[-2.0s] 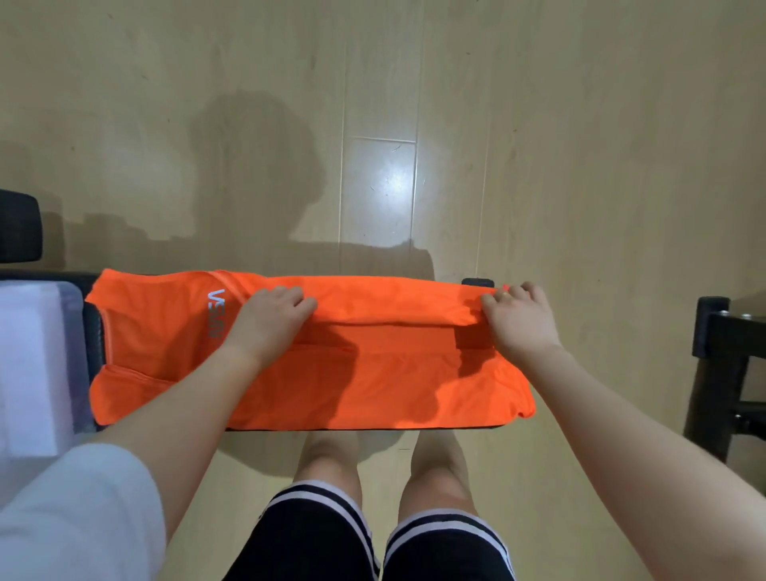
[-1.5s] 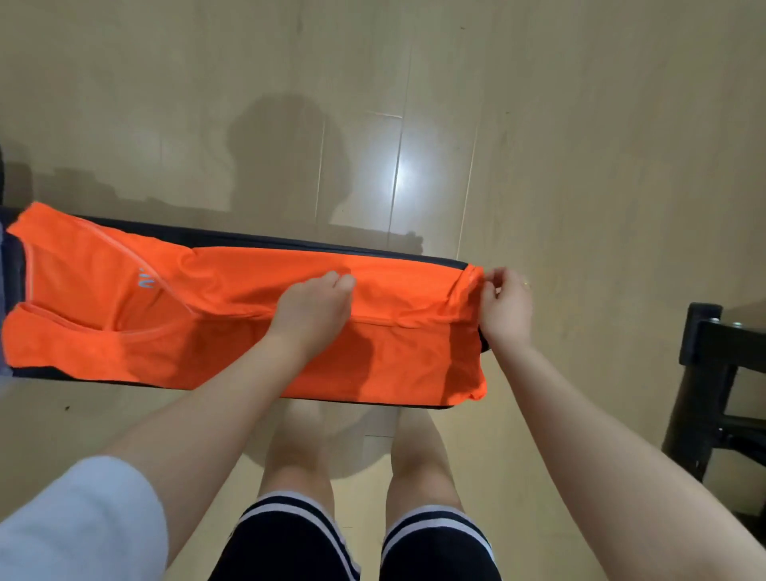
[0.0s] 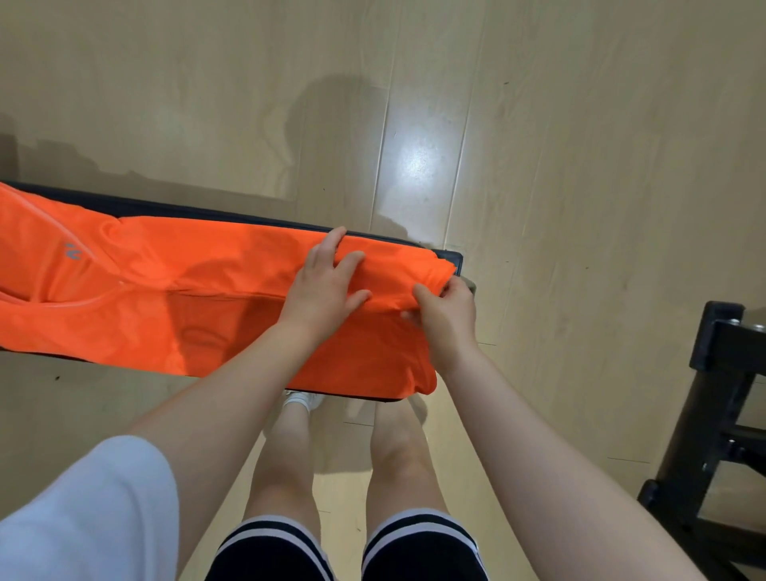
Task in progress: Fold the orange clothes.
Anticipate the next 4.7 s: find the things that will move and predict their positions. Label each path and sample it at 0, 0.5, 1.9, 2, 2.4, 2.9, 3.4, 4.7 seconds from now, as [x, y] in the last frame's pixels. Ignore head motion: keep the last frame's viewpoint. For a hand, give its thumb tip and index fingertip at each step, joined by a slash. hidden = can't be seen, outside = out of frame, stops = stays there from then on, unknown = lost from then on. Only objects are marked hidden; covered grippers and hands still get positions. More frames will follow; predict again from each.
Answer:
orange sleeveless shirt: [215, 297] [205, 297] [127, 293] [142, 296] [129, 284] [100, 330] outside [206, 313]
left hand: [365, 293]/[358, 251] [342, 307]/[287, 241] outside outside outside outside outside [207, 349]/[214, 346]
right hand: [415, 288]/[418, 287] [349, 308]/[358, 261] [111, 285]/[121, 273] [111, 295]/[122, 274] [54, 261]/[63, 241] outside outside [235, 244]/[217, 256]

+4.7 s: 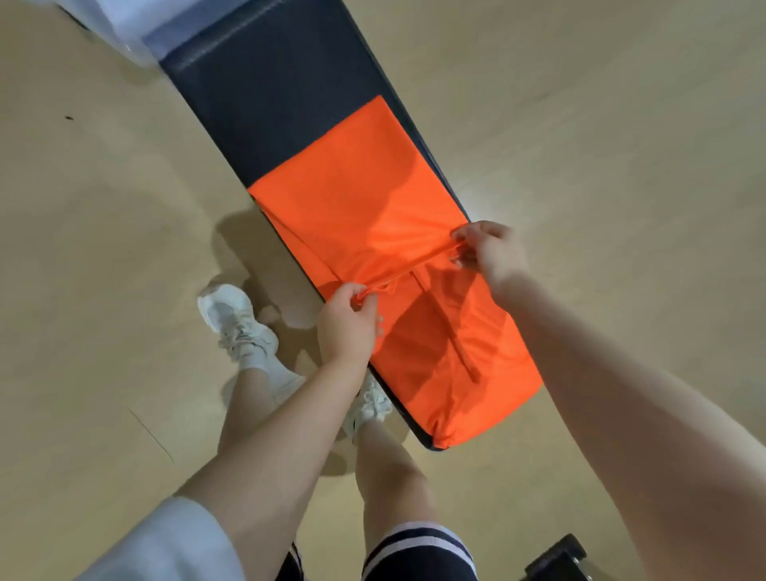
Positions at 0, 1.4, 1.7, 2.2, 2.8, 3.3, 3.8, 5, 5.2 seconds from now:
orange sleeveless shirt: [395, 264] [405, 295] [435, 307] [393, 248] [356, 231] [348, 234] [371, 221] stops
left hand: [372, 290]/[376, 291] [442, 419]/[436, 421] [448, 423]/[448, 431] [343, 299]/[346, 304] [308, 241]/[300, 231] [302, 221]/[309, 218] [302, 197]/[294, 194] [334, 282]/[325, 289] [343, 297]/[356, 322]
right hand: [462, 244]/[452, 242] [529, 364]/[532, 366] [567, 364]/[569, 362] [475, 208]/[479, 211] [376, 189]/[370, 166] [337, 192]/[330, 174] [413, 151]/[418, 147] [462, 240]/[473, 227] [467, 240]/[471, 241]

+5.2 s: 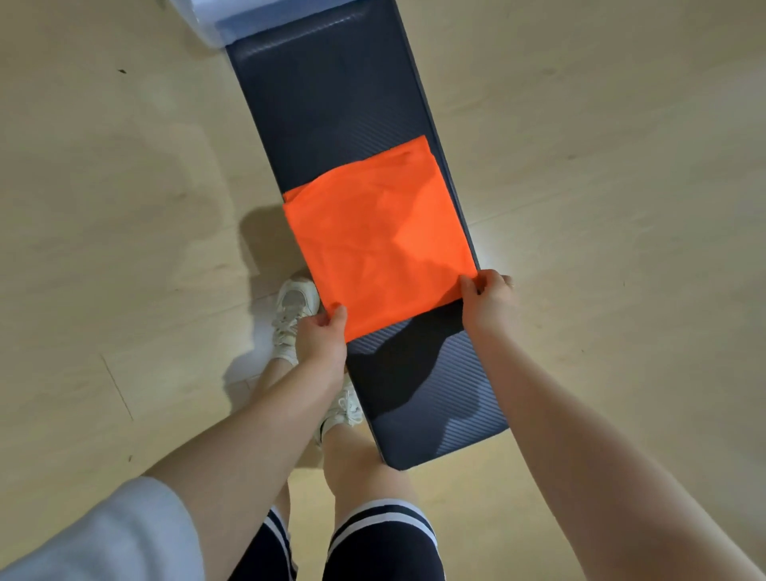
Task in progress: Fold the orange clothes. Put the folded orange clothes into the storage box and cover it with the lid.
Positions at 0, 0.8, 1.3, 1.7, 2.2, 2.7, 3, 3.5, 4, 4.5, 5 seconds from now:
orange sleeveless shirt: [381, 240] [380, 267] [377, 243] [380, 237] [379, 242] [365, 230] [296, 73] outside [294, 35] [295, 47] [295, 47]
left hand: [340, 301]/[348, 327] [340, 299]/[334, 294] [302, 174]/[300, 185] [345, 269]/[339, 220] [318, 219]/[293, 194] [273, 189]/[277, 185] outside outside outside outside outside
right hand: [469, 275]/[472, 277] [458, 279]/[460, 285] [436, 194]/[447, 203] [343, 273]/[363, 231] [437, 226]/[460, 219] [394, 207]/[404, 211] outside outside outside outside outside

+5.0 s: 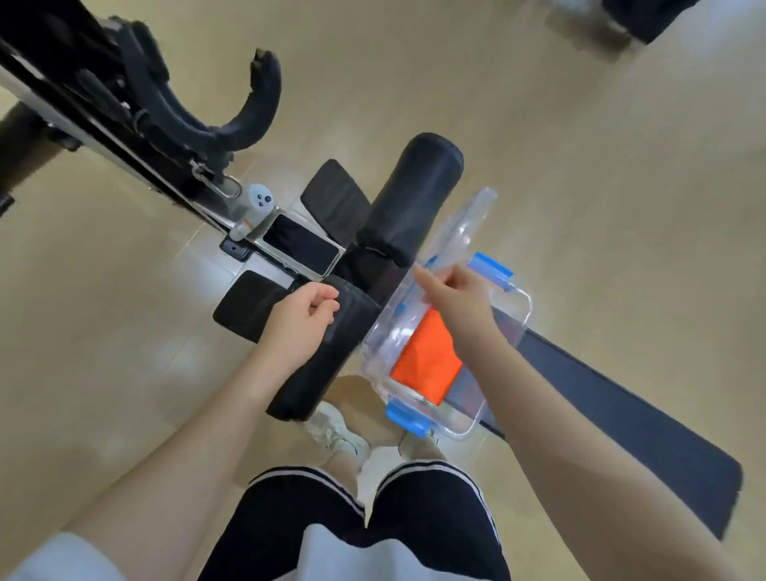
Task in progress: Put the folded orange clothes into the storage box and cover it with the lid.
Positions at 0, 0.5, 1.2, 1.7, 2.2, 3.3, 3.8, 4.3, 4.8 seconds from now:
clear plastic lid with blue handle: [429, 281] [454, 337] [450, 338] [446, 340] [450, 336] [452, 338] [443, 339] [439, 342] [443, 336]
left hand: [331, 299]/[338, 292] [426, 325]/[430, 289] [437, 349]/[432, 288] [436, 351]/[431, 291] [419, 342]/[392, 312] [407, 369]/[378, 324] [452, 356]/[467, 303] [402, 374]/[353, 372] [400, 388]/[402, 403]
right hand: [416, 271]/[433, 287] [502, 360]/[514, 353] [509, 285]/[537, 263] [495, 272]/[495, 264] [508, 344]/[522, 343] [476, 384]/[517, 367] [487, 278]/[499, 256] [497, 285]/[498, 265] [493, 353]/[501, 353]

